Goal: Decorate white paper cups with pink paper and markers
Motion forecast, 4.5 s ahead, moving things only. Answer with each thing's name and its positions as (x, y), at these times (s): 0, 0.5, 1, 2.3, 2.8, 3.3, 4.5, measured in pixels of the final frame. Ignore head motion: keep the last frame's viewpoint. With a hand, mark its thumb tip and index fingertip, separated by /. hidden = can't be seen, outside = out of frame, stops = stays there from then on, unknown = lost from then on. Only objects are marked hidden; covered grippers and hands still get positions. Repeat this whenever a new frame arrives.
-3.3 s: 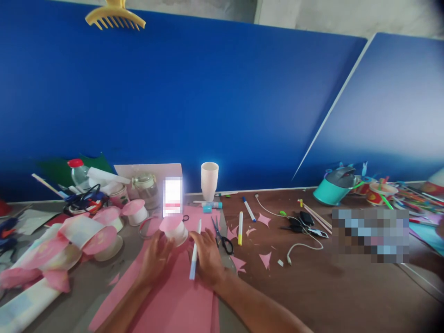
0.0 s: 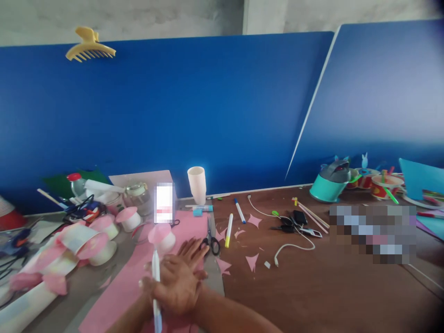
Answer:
white marker with pale blue cap: hidden hidden (154, 299) (182, 253) (200, 233) (221, 219) (193, 233)

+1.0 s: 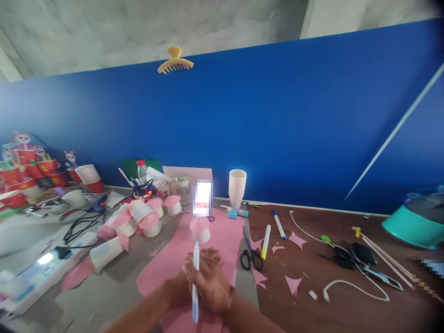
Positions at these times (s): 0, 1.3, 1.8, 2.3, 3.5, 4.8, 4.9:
white marker with pale blue cap: (196, 280) (218, 248) (236, 234) (259, 226) (230, 232) (237, 235) (232, 235)
left hand: (208, 277)/(217, 278) (207, 270)/(205, 288) (219, 247)/(219, 234) (231, 226)/(237, 215) unknown
right hand: (189, 281)/(178, 267) (216, 244)/(210, 232) (232, 230)/(232, 221) (254, 219)/(257, 213) (226, 228)/(224, 216) (233, 229)/(230, 220) (228, 230)/(225, 221)

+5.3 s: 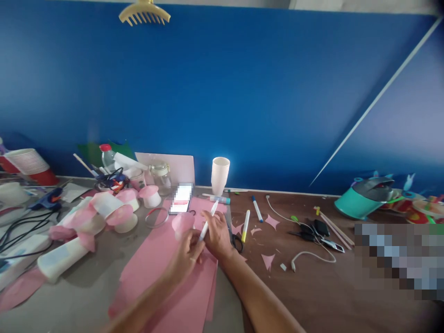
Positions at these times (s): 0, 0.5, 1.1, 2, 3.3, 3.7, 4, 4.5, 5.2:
white marker with pale blue cap: (208, 222) (234, 212) (215, 227) (210, 227) (217, 219) (217, 215) (216, 216) stops
smartphone with lit screen: (181, 199) (181, 199) (181, 199) (181, 199) (181, 197) (182, 197) (178, 193) (181, 168) (182, 173)
right hand: (202, 223)/(198, 215) (229, 205)/(225, 205) (212, 212)/(214, 226) (202, 220)/(206, 234) (213, 211)/(213, 219) (213, 206)/(211, 216) stops

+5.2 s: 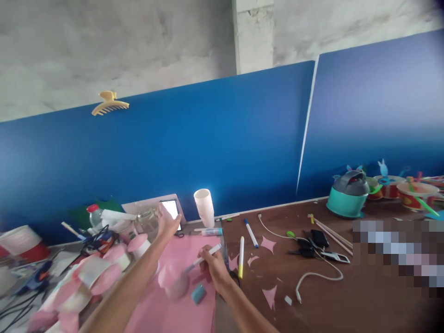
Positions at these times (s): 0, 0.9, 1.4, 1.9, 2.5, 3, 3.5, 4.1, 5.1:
white marker with pale blue cap: (203, 257) (213, 253) (209, 258) (205, 260) stops
glue stick with turquoise base: (212, 231) (212, 231) (212, 231) (212, 231) (212, 231) (208, 233) (211, 258) (201, 295) (202, 285)
left hand: (179, 212)/(162, 202) (204, 311)/(213, 318) (210, 316)/(218, 313) (208, 312)/(215, 313) (208, 306)/(212, 309) (209, 305)/(214, 305) (200, 300)/(203, 280) (205, 307)/(208, 292) (201, 302)/(201, 289)
right hand: (199, 248)/(199, 258) (210, 252)/(205, 243) (204, 263)/(204, 244) (215, 246)/(215, 240) (226, 232)/(222, 225) (218, 236)/(211, 230) (214, 259)/(215, 251) (197, 281)/(204, 287) (205, 265)/(209, 273)

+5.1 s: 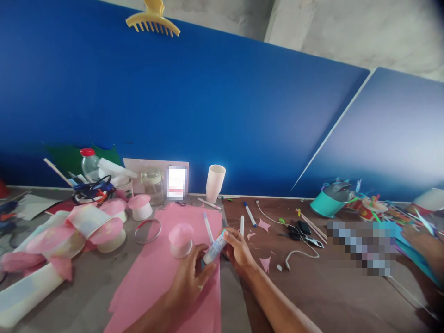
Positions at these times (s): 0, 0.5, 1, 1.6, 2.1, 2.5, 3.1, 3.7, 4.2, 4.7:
glue stick with turquoise base: (216, 248) (233, 231) (210, 256) (214, 266) (213, 267) (212, 263) (214, 268) (218, 275) (226, 296) (218, 273)
turquoise glue stick cap: (200, 255) (200, 255) (200, 255) (200, 255) (200, 255) (200, 255) (200, 255) (200, 255) (200, 260) (225, 233)
left hand: (212, 261)/(211, 251) (209, 263)/(210, 253) (210, 263)/(209, 249) (211, 271)/(216, 255) (211, 271)/(218, 256) (210, 269)/(216, 254) (211, 273)/(217, 255) (215, 283)/(222, 263) (222, 312)/(228, 295) (218, 283)/(220, 270)
right hand: (223, 231)/(220, 238) (241, 216)/(235, 228) unknown

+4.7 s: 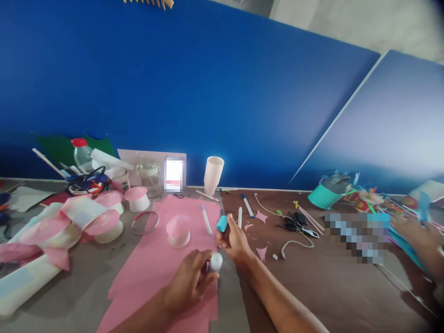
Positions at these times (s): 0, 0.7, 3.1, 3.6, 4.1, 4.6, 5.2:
glue stick with turquoise base: (215, 263) (212, 249) (210, 219) stops
turquoise glue stick cap: (222, 224) (215, 236) (207, 207) stops
white marker with yellow cap: (240, 218) (240, 218) (240, 218) (238, 217) (205, 232) (204, 231) (183, 241)
left hand: (215, 271)/(217, 259) (210, 258)/(214, 249) (212, 263)/(220, 264) (212, 261)/(219, 269) (207, 242)/(207, 246) (212, 247)/(212, 261) (212, 249)/(207, 264)
right hand: (228, 214)/(214, 227) (221, 221)/(208, 239) (217, 222)/(215, 219) (237, 217)/(236, 214) (209, 229)/(209, 228) (213, 230)/(212, 239) (214, 231)/(213, 241)

